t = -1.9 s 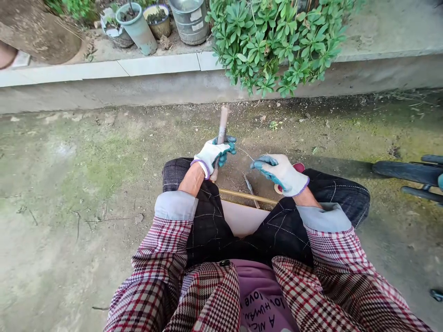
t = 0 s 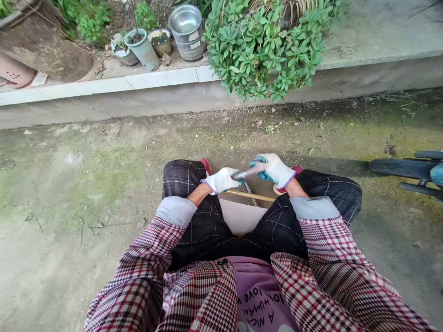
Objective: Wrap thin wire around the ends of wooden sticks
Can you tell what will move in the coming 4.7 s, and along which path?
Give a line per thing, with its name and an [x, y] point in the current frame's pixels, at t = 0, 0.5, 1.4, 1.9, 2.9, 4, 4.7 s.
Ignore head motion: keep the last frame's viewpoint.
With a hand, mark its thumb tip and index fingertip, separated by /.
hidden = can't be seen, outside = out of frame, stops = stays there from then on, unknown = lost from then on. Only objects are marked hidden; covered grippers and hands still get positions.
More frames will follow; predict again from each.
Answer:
thick wooden stick: [237, 176] [230, 174] [232, 172] [238, 166] [241, 166] [241, 166] [238, 180]
small stick with wire coil: [250, 192] [250, 192] [250, 192] [252, 188] [244, 180] [242, 182] [240, 184]
left hand: [240, 183]/[241, 182] [227, 175]/[229, 175] [228, 173]/[231, 173] [243, 173]/[246, 171] [242, 171]/[245, 168] [240, 169]/[241, 168] [234, 178]/[237, 179]
right hand: [250, 166]/[252, 168] [245, 179]/[247, 184] [244, 178]/[246, 182] [250, 164]/[252, 166] [253, 164]/[253, 167] [254, 166]/[254, 170] [250, 170]/[250, 173]

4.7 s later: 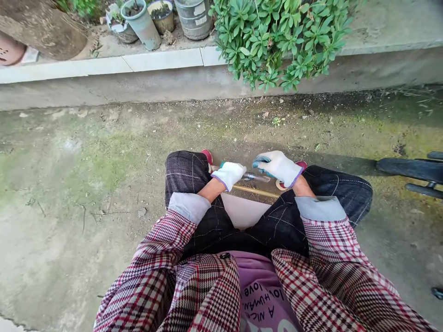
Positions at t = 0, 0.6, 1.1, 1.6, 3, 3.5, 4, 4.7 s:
thick wooden stick: [242, 174] [245, 158] [231, 153] [246, 164] [217, 125] [230, 172] [245, 159] [242, 177]
thin metal wire: [248, 148] hidden hidden hidden hidden [253, 165] [257, 159] [257, 165]
small stick with wire coil: [243, 178] [242, 180] [241, 179] [243, 180] [243, 180] [243, 180] [249, 177] [252, 175]
left hand: [238, 172]/[241, 173] [245, 161]/[247, 160] [226, 157]/[229, 155] [243, 167]/[246, 166] [225, 132]/[224, 129] [227, 174]/[228, 172] [245, 174]/[241, 171] [237, 184]/[238, 182]
right hand: [256, 164]/[256, 168] [254, 161]/[255, 162] [249, 169]/[250, 175] [259, 160]/[259, 161] [263, 155]/[260, 157] [264, 156]/[265, 160] [254, 157]/[255, 154] [261, 157]/[265, 160]

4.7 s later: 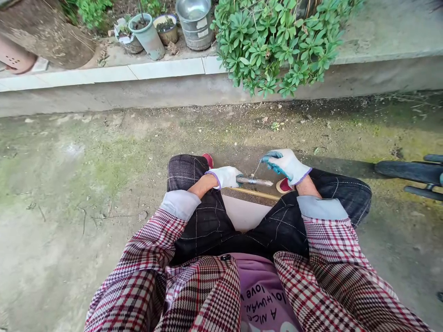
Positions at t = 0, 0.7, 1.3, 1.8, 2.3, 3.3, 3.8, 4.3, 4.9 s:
thick wooden stick: [242, 180] [242, 168] [245, 159] [244, 171] [248, 158] [251, 166] [241, 166] [245, 154] [245, 172]
thin metal wire: [258, 168] [252, 167] [253, 157] [254, 170] [255, 156] [260, 164] [249, 165] [251, 152] [253, 171]
small stick with wire coil: [253, 177] [254, 178] [254, 178] [256, 177] [255, 177] [255, 179] [255, 179] [253, 180] [260, 182]
left hand: [237, 186]/[239, 185] [233, 170]/[236, 167] [245, 170]/[244, 170] [237, 175]/[238, 173] [247, 170]/[249, 169] [250, 178]/[251, 178] [234, 169]/[236, 168] [247, 169]/[248, 168] [237, 175]/[239, 175]
right hand: [261, 160]/[265, 163] [256, 165]/[258, 166] [252, 168]/[255, 170] [261, 161]/[262, 165] unknown

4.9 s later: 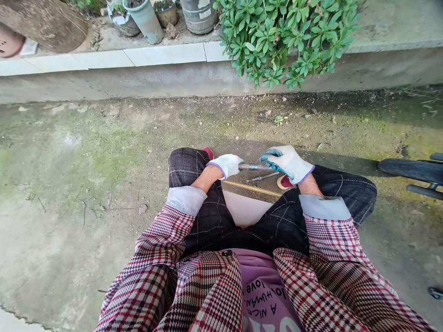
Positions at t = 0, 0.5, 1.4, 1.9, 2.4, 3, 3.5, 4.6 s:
thick wooden stick: [246, 167] [248, 166] [253, 164] [238, 153] [239, 153] [240, 153] [252, 169] hidden
thin metal wire: [255, 167] [260, 158] [261, 163] [248, 151] [261, 164] [250, 151] [260, 168] [260, 168]
right hand: [262, 159]/[264, 161] [255, 159]/[261, 159] [261, 155]/[265, 156] [252, 166]/[253, 167] [260, 158]/[263, 159] [254, 163]/[254, 166] [262, 156]/[265, 157] [264, 156]/[266, 156]

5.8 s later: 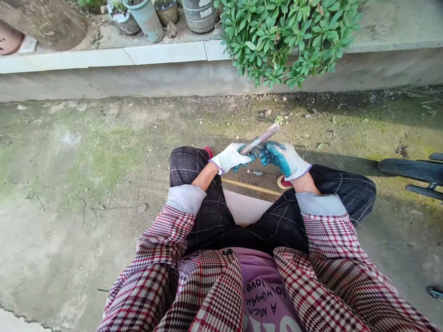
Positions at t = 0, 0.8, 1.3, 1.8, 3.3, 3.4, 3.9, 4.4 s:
thick wooden stick: [250, 148] [247, 142] [247, 140] [250, 144] [250, 144] [248, 143] [235, 151] [249, 166]
thin metal wire: [257, 144] [253, 139] [254, 138] [256, 140] [256, 141] [255, 139] [246, 147] [258, 166]
left hand: [252, 160]/[255, 156] [249, 156]/[253, 152] [251, 154]/[253, 150] [251, 156]/[255, 152] [250, 157]/[254, 153] [248, 155]/[251, 152] [233, 155]/[234, 154] [244, 173]/[248, 171]
right hand: [268, 142]/[264, 147] [260, 152]/[259, 154] [265, 148]/[262, 150] [266, 148]/[266, 150] [260, 153]/[261, 160] [259, 153]/[258, 158] [257, 163]/[253, 164] [263, 159]/[261, 160]

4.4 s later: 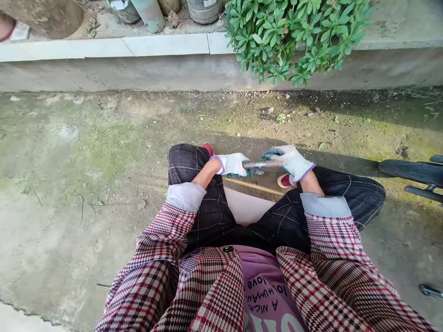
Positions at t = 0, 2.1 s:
thick wooden stick: [251, 165] [250, 150]
thin metal wire: [260, 165] [258, 147]
left hand: [246, 172]/[249, 170] [254, 164]/[254, 161]

